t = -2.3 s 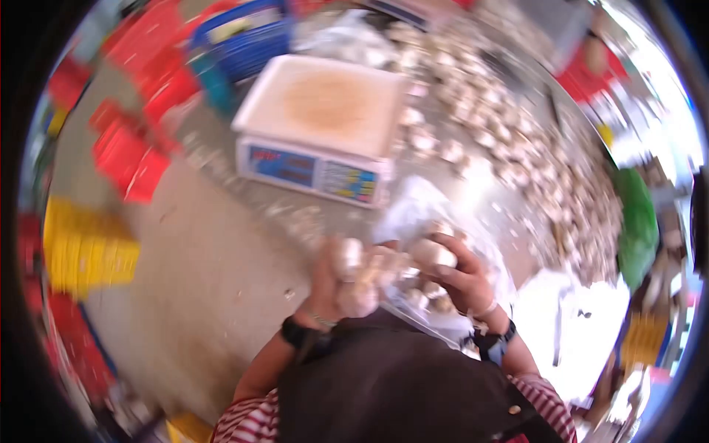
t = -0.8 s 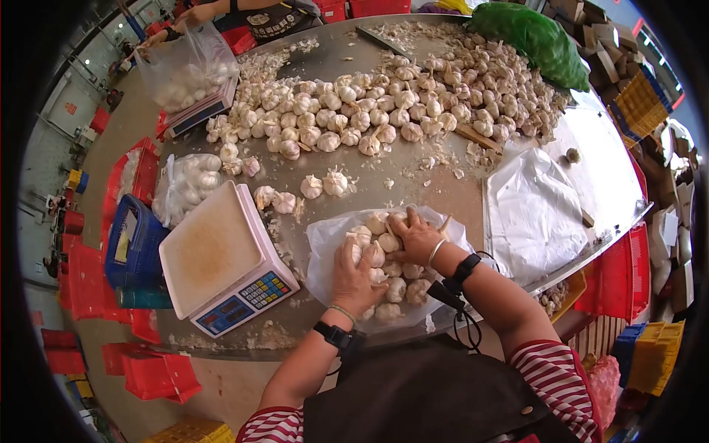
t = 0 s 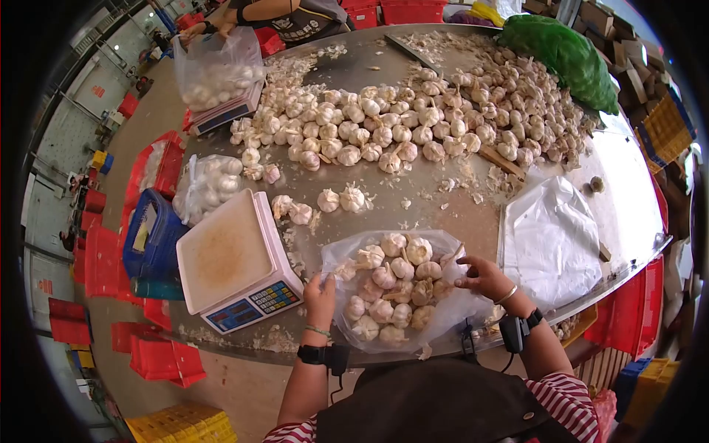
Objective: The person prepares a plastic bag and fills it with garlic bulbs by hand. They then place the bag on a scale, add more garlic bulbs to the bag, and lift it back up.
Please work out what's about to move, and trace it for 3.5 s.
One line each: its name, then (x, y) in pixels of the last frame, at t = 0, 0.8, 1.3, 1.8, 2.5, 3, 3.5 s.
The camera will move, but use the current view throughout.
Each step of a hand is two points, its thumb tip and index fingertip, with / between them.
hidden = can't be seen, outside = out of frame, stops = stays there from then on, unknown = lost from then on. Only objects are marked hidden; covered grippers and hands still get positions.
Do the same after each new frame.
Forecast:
clear plastic bag of garlic: (390, 290) (383, 279) (370, 283) (369, 288) (374, 287) (372, 288) (374, 294)
left hand: (338, 278)/(330, 276) (273, 309)/(279, 301) (268, 318)/(270, 296) (272, 313)/(276, 295) (246, 296)/(256, 296) (295, 328)/(292, 320) (298, 333)/(293, 333)
right hand: (457, 283)/(460, 264) (460, 211)/(460, 200) (357, 337)/(343, 334) (367, 309)/(353, 285) (407, 327)/(413, 287) (384, 285)/(384, 263) (349, 215)/(347, 191)

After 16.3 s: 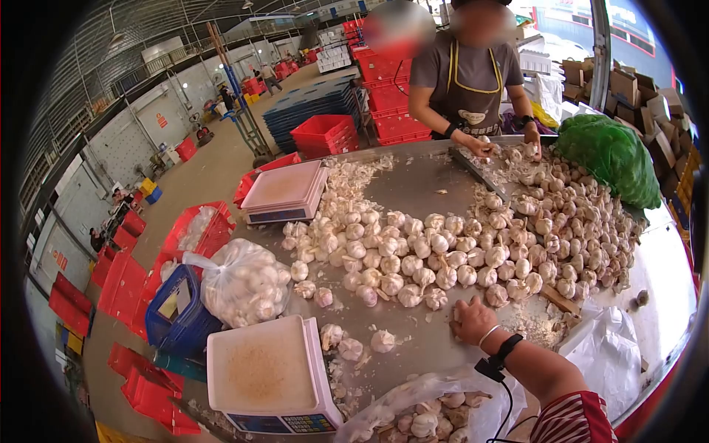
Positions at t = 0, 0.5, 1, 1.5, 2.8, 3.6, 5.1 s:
clear plastic bag of garlic: hidden hidden (414, 418) (396, 422) outside (351, 424) (381, 417)
white garlic bulb: hidden hidden (452, 318) (450, 319) (388, 438) hidden hidden

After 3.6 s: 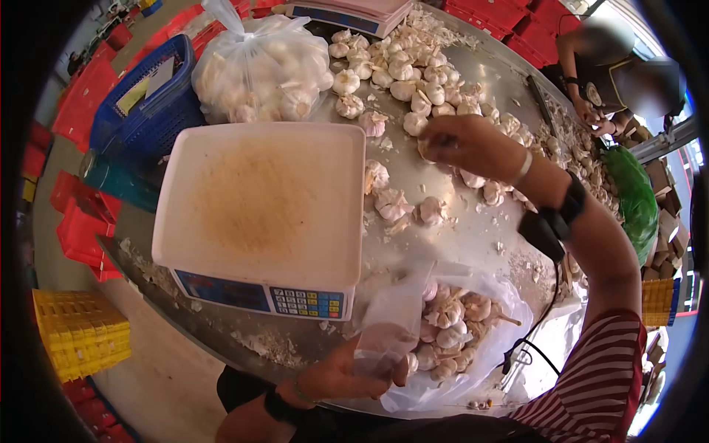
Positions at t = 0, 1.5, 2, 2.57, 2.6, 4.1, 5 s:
clear plastic bag of garlic: (443, 332) (452, 321) (458, 324) (458, 320) (458, 319) (463, 341) (534, 378)
cluster of pinkish garlic bulbs: (392, 204) (392, 204) (419, 198) (464, 200) (464, 200) hidden hidden
white garlic bulbs: hidden hidden (467, 167) (486, 150) (485, 149) (519, 257) hidden
left hand: (384, 392)/(406, 337) (393, 382)/(409, 354) (407, 378)/(419, 352) (404, 370)/(414, 343) (404, 369)/(414, 342) (400, 362)/(403, 329) outside/(569, 400)
right hand: (429, 159)/(426, 142) (396, 184)/(394, 138) (426, 210)/(419, 184) (478, 159)/(488, 147) (477, 154)/(487, 145) (528, 272)/(509, 232) (532, 331)/(528, 310)

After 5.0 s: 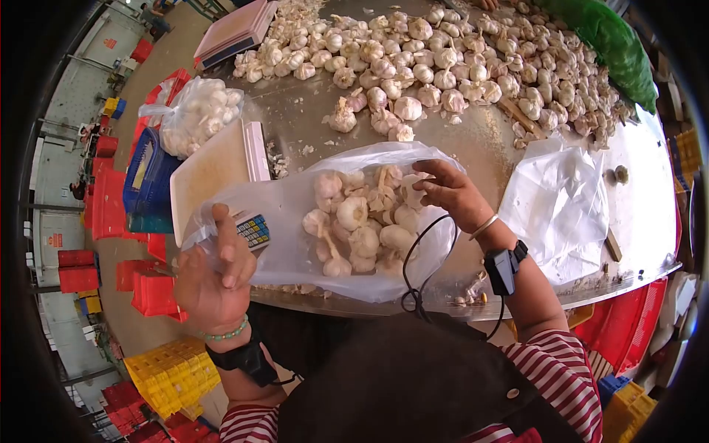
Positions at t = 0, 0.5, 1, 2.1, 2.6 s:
clear plastic bag of garlic: (354, 221) (354, 221) (304, 170) (313, 174) (367, 164)
garlic bulb with loose skin: hidden hidden hidden (375, 168) (354, 192)
left hand: (190, 251)/(225, 201) (196, 236)/(220, 188) (82, 297)/(87, 272) (232, 208)/(257, 162) (343, 198)/(354, 182)
right hand: (424, 186)/(415, 167) (455, 214)/(461, 208) (546, 146)/(533, 132) (380, 176)/(369, 158) (357, 209)/(344, 166)

